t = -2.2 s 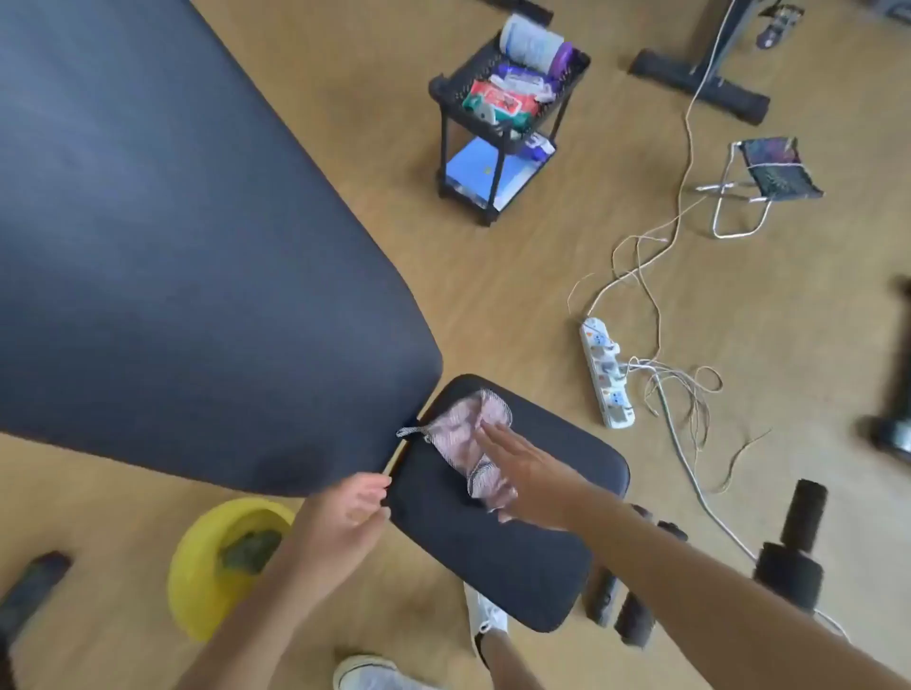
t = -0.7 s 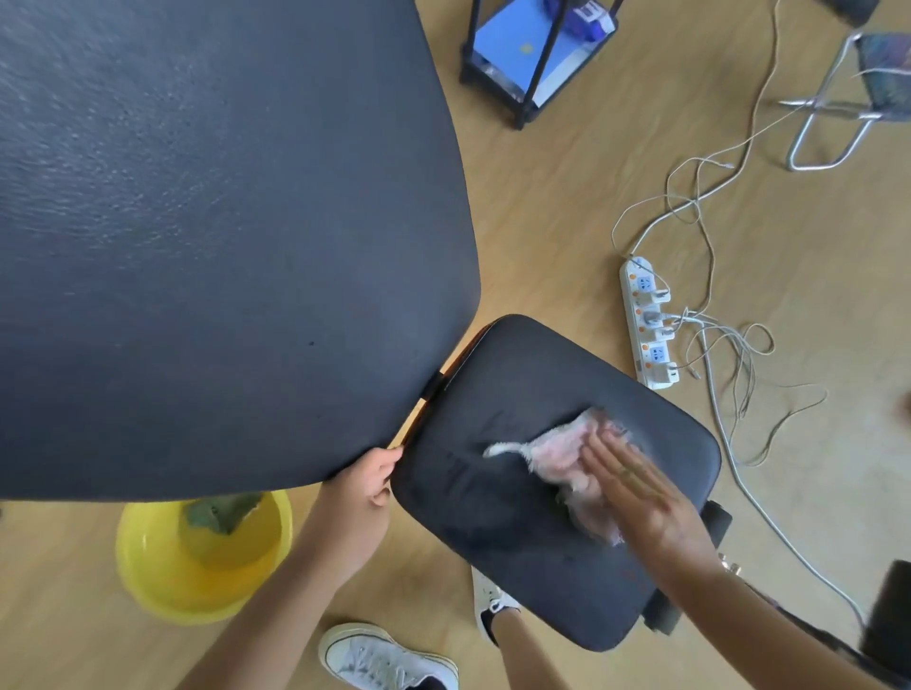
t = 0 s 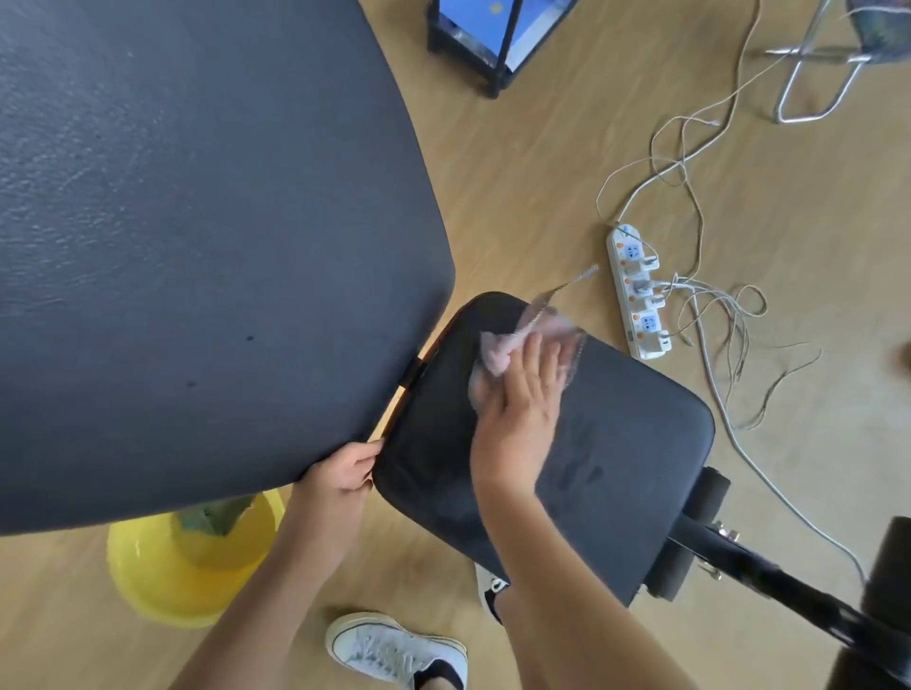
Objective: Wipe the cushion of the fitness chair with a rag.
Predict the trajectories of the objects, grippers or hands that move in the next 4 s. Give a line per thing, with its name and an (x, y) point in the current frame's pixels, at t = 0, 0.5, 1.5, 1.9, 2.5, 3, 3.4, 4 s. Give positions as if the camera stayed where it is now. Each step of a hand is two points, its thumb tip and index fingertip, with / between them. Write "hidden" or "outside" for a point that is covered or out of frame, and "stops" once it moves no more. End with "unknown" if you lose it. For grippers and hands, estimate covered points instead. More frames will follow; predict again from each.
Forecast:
pink cleaning rag: (521, 356) (641, 390) (603, 368) (614, 378) (628, 566) (530, 609) (410, 521) (465, 560)
left hand: (362, 486)/(393, 447) (348, 491)/(397, 449) (439, 462)/(389, 470) (439, 468)/(376, 456) (432, 466)/(378, 451) (437, 466)/(382, 451) (409, 450)/(383, 461) (385, 457)/(379, 468)
right hand: (506, 374)/(512, 339) (637, 412)/(632, 380) (594, 349)/(622, 373) (603, 368)/(625, 378) (622, 555)/(630, 581) (549, 594)/(524, 615) (457, 512)/(428, 524) (484, 524)/(462, 560)

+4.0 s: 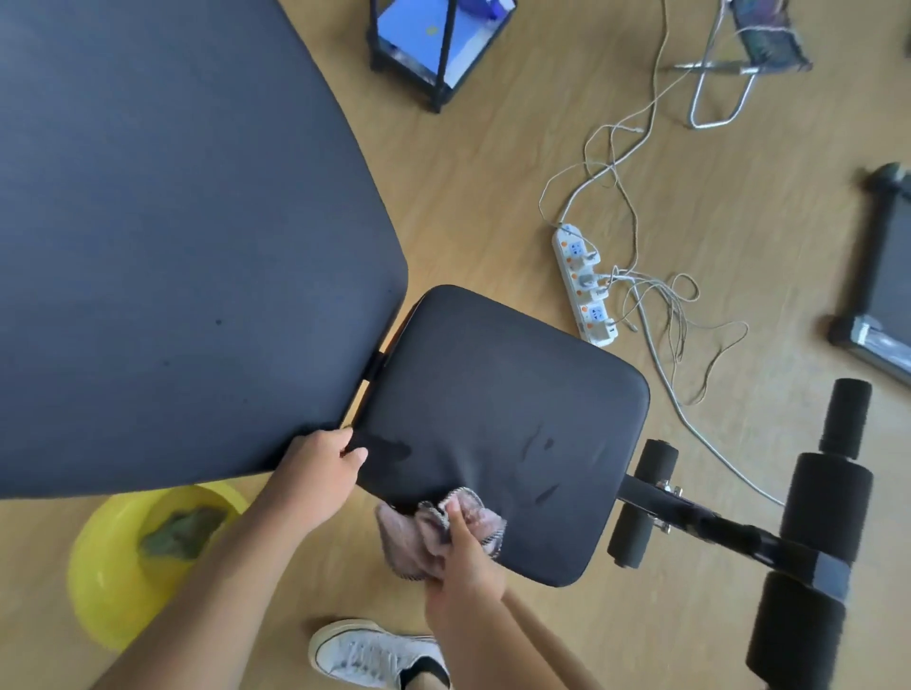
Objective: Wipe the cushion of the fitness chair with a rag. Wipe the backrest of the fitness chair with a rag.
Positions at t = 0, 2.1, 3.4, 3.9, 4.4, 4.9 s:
pink cleaning rag: (437, 532) outside outside outside outside outside
left hand: (355, 443)/(349, 455) outside outside outside outside outside
right hand: (451, 495)/(436, 536) outside outside outside outside outside

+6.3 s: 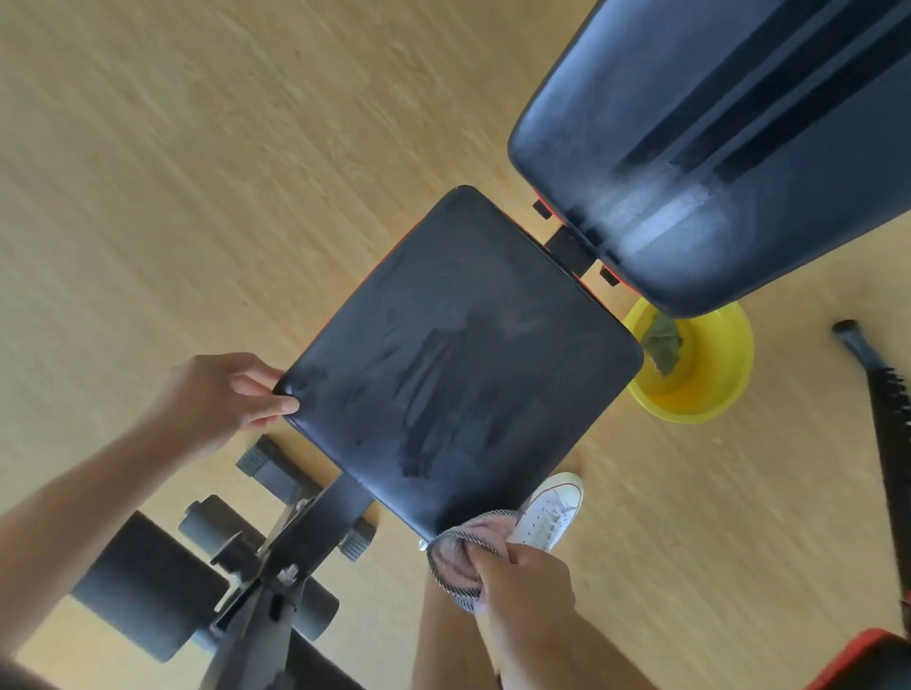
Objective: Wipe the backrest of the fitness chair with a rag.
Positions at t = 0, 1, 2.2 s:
pink cleaning rag: (467, 556) (344, 414) (411, 487)
right hand: (470, 535)/(471, 568) (365, 414)/(353, 433) (442, 470)/(439, 495)

